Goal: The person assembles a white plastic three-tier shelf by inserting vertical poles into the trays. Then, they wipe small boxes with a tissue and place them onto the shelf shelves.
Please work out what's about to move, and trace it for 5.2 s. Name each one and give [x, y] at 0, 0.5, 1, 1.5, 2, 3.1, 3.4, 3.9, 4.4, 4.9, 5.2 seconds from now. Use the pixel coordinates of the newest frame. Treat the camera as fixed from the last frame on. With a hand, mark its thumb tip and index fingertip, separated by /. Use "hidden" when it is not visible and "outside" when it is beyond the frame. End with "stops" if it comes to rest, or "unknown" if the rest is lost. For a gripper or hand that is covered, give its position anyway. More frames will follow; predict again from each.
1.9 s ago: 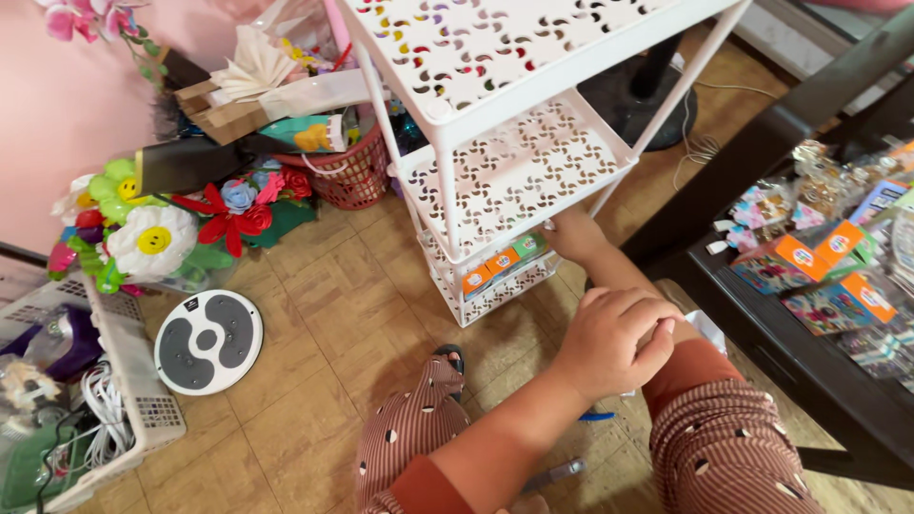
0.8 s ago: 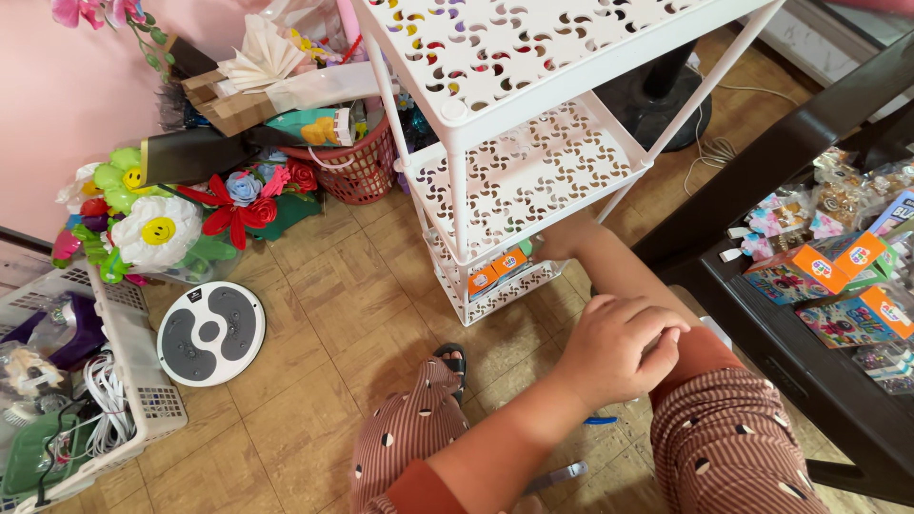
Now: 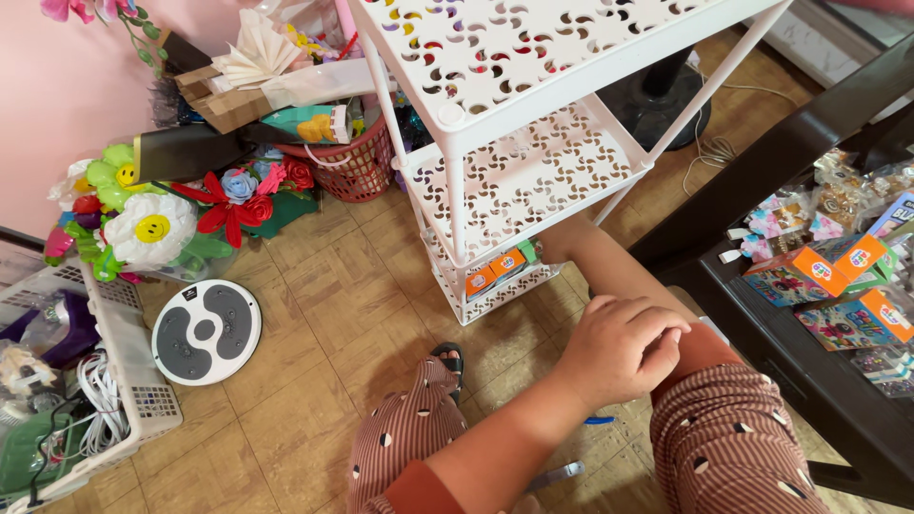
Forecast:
small orange and blue box: outside outside outside outside [819, 382] [761, 330] [766, 351] [785, 351] [802, 344] [832, 361] [816, 356]
white wiping tissue: hidden hidden hidden hidden hidden hidden [814, 339] [811, 382] [794, 371] [851, 350] [784, 380]
left hand: [674, 336]/[677, 330] [700, 336]/[704, 331] [795, 378]/[801, 372] [772, 395]/[778, 395] [752, 333]/[791, 321] [719, 289]/[770, 304] [738, 297]/[774, 328] [771, 381]/[790, 320] [777, 384]/[807, 321] [820, 383]/[833, 338] [814, 377]/[809, 331]
right hand: [547, 253]/[522, 226] [591, 272]/[591, 238] [894, 374]/outside outside [798, 418]/[844, 393] [745, 375]/[727, 337] [830, 343]/[829, 311] [805, 386]/[823, 371] [788, 374]/[802, 365] [882, 332]/[870, 336] [820, 342]/[805, 345]

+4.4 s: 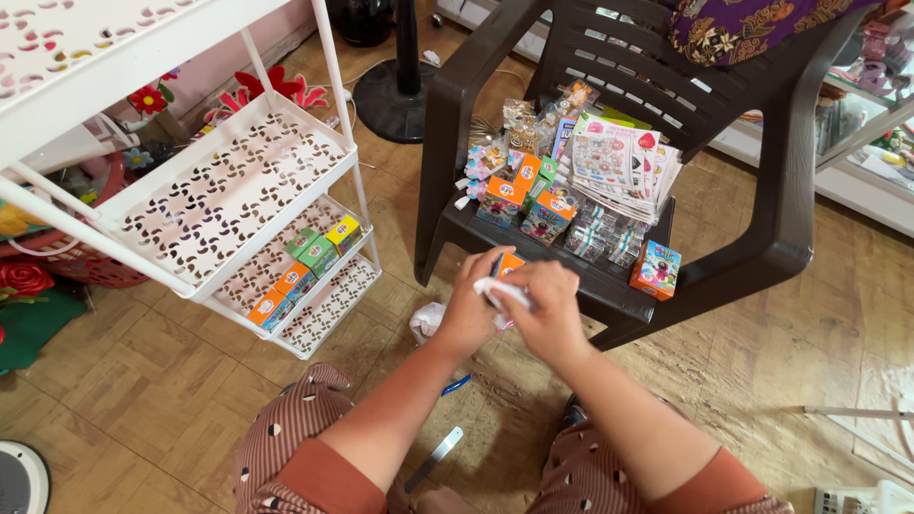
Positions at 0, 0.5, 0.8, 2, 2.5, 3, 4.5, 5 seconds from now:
small orange and blue box: [507, 270] [524, 274] [511, 276] [473, 270] [494, 278] [492, 301] [450, 371] [368, 414]
white wiping tissue: [501, 293] [550, 261] [528, 303] [474, 309] [513, 312] [499, 316] [498, 338] [422, 413]
left hand: [513, 308]/[509, 251] [530, 295]/[525, 257] [521, 292]/[510, 258] [443, 250]/[482, 254] [463, 258]/[491, 245] [482, 285]/[502, 271] [448, 353]/[448, 319] [383, 422]/[355, 364]
right hand: [500, 297]/[502, 286] [560, 240]/[557, 246] [537, 264]/[531, 270] [496, 320]/[482, 311] [522, 308]/[524, 295] [503, 315]/[509, 304] [505, 346]/[502, 333] [388, 434]/[393, 392]

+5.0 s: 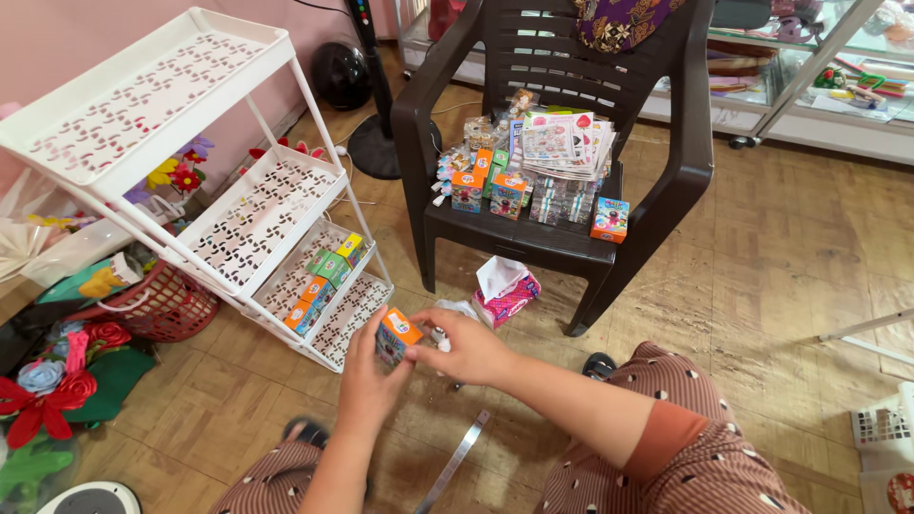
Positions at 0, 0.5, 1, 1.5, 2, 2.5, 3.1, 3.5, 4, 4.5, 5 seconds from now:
small orange and blue box: [397, 336] [427, 308] [422, 261] [281, 288] [294, 308] [289, 310] [285, 312] [281, 308] [290, 294] stops
white wiping tissue: [441, 340] [456, 298] [468, 265] hidden hidden hidden hidden hidden hidden [657, 259] [661, 269]
left hand: [413, 356]/[382, 308] [424, 339]/[396, 289] [421, 355]/[402, 327] [411, 375]/[394, 357] [410, 375]/[393, 360] [415, 376]/[400, 360] [422, 378]/[408, 355] [426, 379]/[412, 362] [449, 353]/[433, 334] [493, 300]/[489, 288] [480, 287]/[472, 276]
right hand: [416, 356]/[417, 330] [436, 318]/[443, 291] [449, 276]/[449, 257] [314, 286]/[295, 272] [314, 300]/[301, 296] [310, 304]/[300, 300] [314, 311]/[280, 311] [326, 306]/[284, 299] [500, 259]/[500, 243] [598, 221]/[625, 205] [600, 231]/[626, 218]

